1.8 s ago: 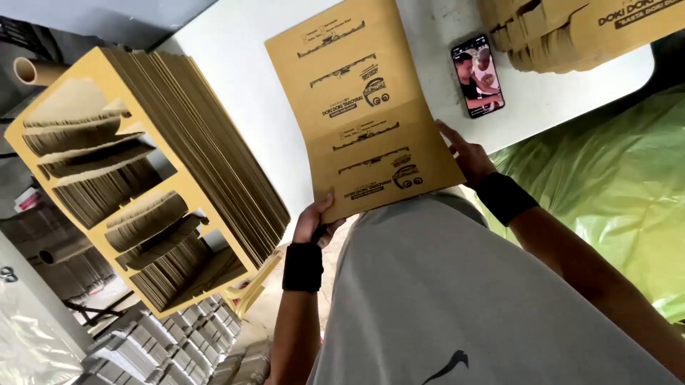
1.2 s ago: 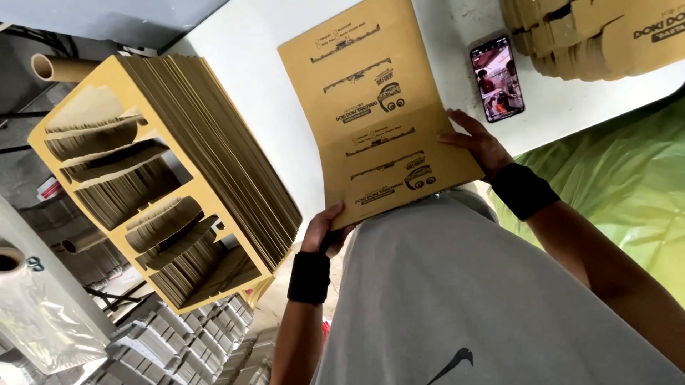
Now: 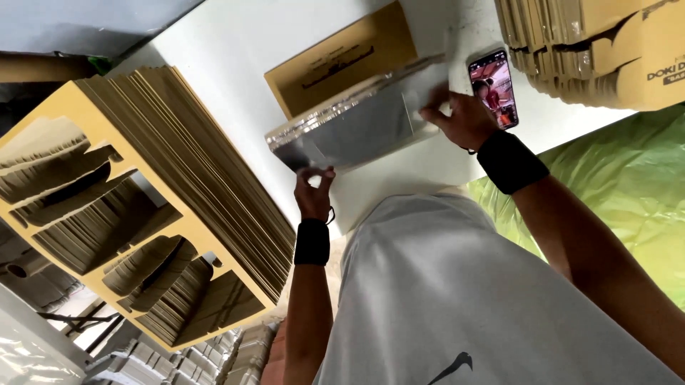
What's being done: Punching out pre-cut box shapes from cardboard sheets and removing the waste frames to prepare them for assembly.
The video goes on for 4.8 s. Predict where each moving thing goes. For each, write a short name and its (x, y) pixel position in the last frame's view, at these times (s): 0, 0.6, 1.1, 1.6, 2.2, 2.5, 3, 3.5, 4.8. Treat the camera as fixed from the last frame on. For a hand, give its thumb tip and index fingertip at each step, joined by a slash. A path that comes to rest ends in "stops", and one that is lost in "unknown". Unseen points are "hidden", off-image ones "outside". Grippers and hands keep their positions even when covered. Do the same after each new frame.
printed brown cardboard sheets with foil backing: (355, 107) (347, 86) (348, 83) (342, 82) (344, 83) (340, 78) (342, 80) (354, 82) (376, 154)
left hand: (333, 171)/(320, 172) (311, 126)/(295, 132) (307, 126)/(294, 134) (308, 123)/(290, 133) (308, 123)/(291, 133) (306, 123)/(288, 132) (305, 122)/(289, 131) (302, 124)/(290, 129) (351, 239)/(344, 224)
right hand: (420, 114)/(430, 112) (400, 63)/(420, 65) (393, 53)/(419, 56) (397, 67)/(414, 50) (342, 113)/(343, 95) (340, 113)/(341, 93) (347, 115)/(348, 97) (464, 189)/(472, 207) (473, 191)/(470, 183)

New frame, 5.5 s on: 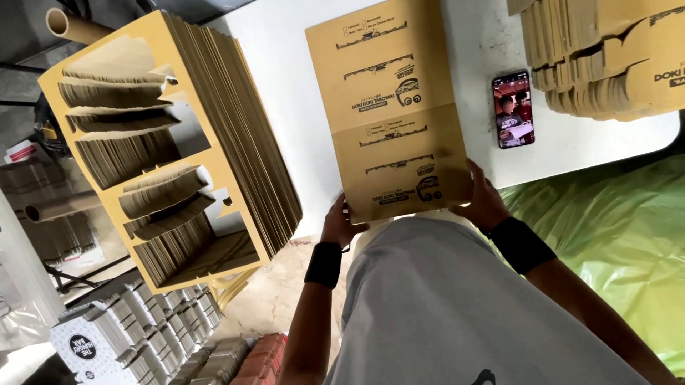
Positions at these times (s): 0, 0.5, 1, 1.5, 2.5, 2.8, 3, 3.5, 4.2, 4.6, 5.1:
left hand: (370, 226)/(345, 192) (362, 224)/(344, 195) (367, 228)/(345, 195) (374, 225)/(342, 194) (356, 202)/(352, 202) (358, 204)/(351, 205) (358, 203)/(349, 205) (357, 202)/(349, 201) (368, 196)/(355, 202) (367, 193)/(350, 200) (360, 193)/(349, 193)
right hand: (449, 206)/(467, 158) (462, 206)/(456, 179) (461, 204)/(458, 173) (453, 205)/(456, 170) (366, 201)/(374, 210) (362, 198)/(374, 206) (365, 198)/(376, 206) (363, 201)/(380, 208) (371, 202)/(384, 206) (389, 211)/(393, 212) (374, 206)/(380, 206)

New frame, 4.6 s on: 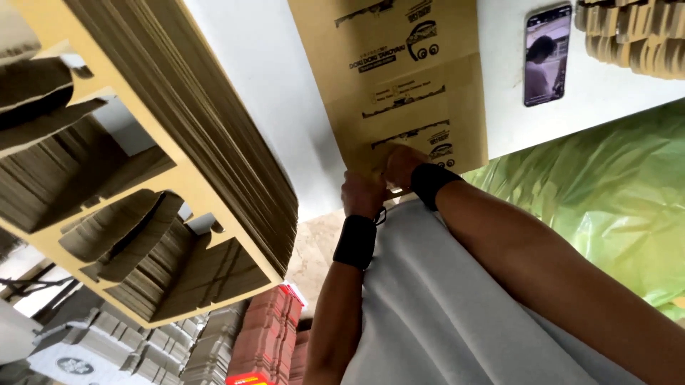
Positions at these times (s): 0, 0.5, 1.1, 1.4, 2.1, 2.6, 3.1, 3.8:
left hand: (380, 173)/(359, 179) (377, 178)/(360, 175) (382, 173)/(358, 177) (381, 171)/(356, 177) (377, 178)/(359, 177) (383, 176)/(358, 176) (372, 130)/(346, 128) (354, 126)/(335, 131)
right hand: (399, 182)/(403, 182) (386, 183)/(395, 184) (382, 178)/(394, 183) (392, 183)/(401, 186) (384, 179)/(392, 182) (392, 178)/(399, 184) (408, 148)/(407, 163) (378, 129)/(394, 145)

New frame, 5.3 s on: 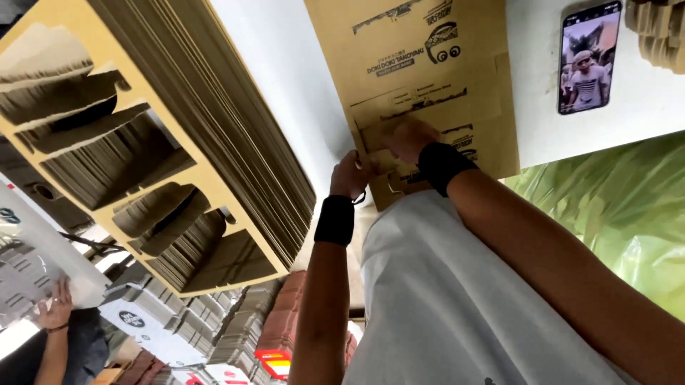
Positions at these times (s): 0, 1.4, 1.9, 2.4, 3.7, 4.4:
printed brown cardboard sheets with foil backing: (426, 77) (418, 76) (421, 79) (411, 77) (418, 81) (421, 74)
left hand: (374, 162)/(362, 165) (376, 160)/(359, 161) (375, 157)/(365, 159) (378, 162)/(366, 160) (396, 184)/(362, 162) (396, 189)/(366, 164)
right hand: (378, 144)/(395, 158) (370, 168)/(400, 176) (390, 165)/(402, 176) (402, 166)/(406, 176) (388, 162)/(398, 169) (386, 163)/(395, 175)

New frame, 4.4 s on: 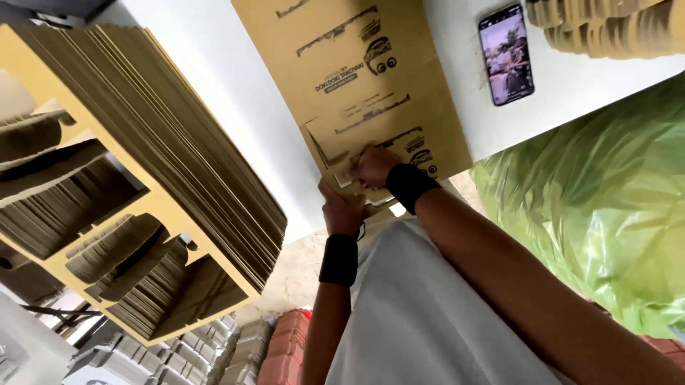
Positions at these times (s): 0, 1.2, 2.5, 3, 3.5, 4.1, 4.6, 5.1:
printed brown cardboard sheets with foil backing: (366, 88) (373, 100) (370, 100) (368, 102) (371, 104) (371, 99) (365, 103) (372, 108)
left hand: (362, 198)/(330, 178) (441, 106)/(382, 78) (451, 152)/(403, 97) (414, 179)/(415, 114) (419, 181)/(427, 111) (431, 172)/(410, 115) (438, 175)/(410, 115) (428, 175)/(414, 113)
right hand: (348, 173)/(358, 184) (444, 136)/(451, 147) (465, 154)/(467, 152) (475, 168)/(451, 180) (467, 180)/(449, 188) (438, 165)/(436, 175) (433, 146)/(431, 163) (429, 166)/(426, 174)

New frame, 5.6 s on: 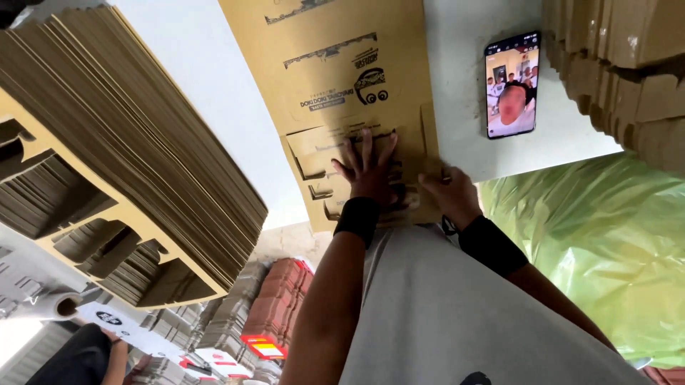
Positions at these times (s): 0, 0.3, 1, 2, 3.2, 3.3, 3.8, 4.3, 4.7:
printed brown cardboard sheets with foil backing: (355, 115) (349, 113) (353, 113) (356, 111) (360, 111) (359, 112) (352, 108) (346, 117) (343, 122)
left hand: (390, 195)/(394, 135) (420, 182)/(389, 117) (415, 160)/(385, 111) (410, 162)/(392, 112) (414, 168)/(393, 111) (418, 174)/(395, 112) (409, 169)/(389, 108) (400, 143)/(341, 96) (409, 148)/(351, 98)
right hand: (415, 173)/(443, 171) (413, 160)/(427, 175) (418, 156)/(434, 173) (409, 156)/(430, 174) (450, 139)/(445, 163) (442, 151)/(439, 172) (424, 103)/(442, 95) (415, 102)/(436, 98) (401, 117)/(416, 135)

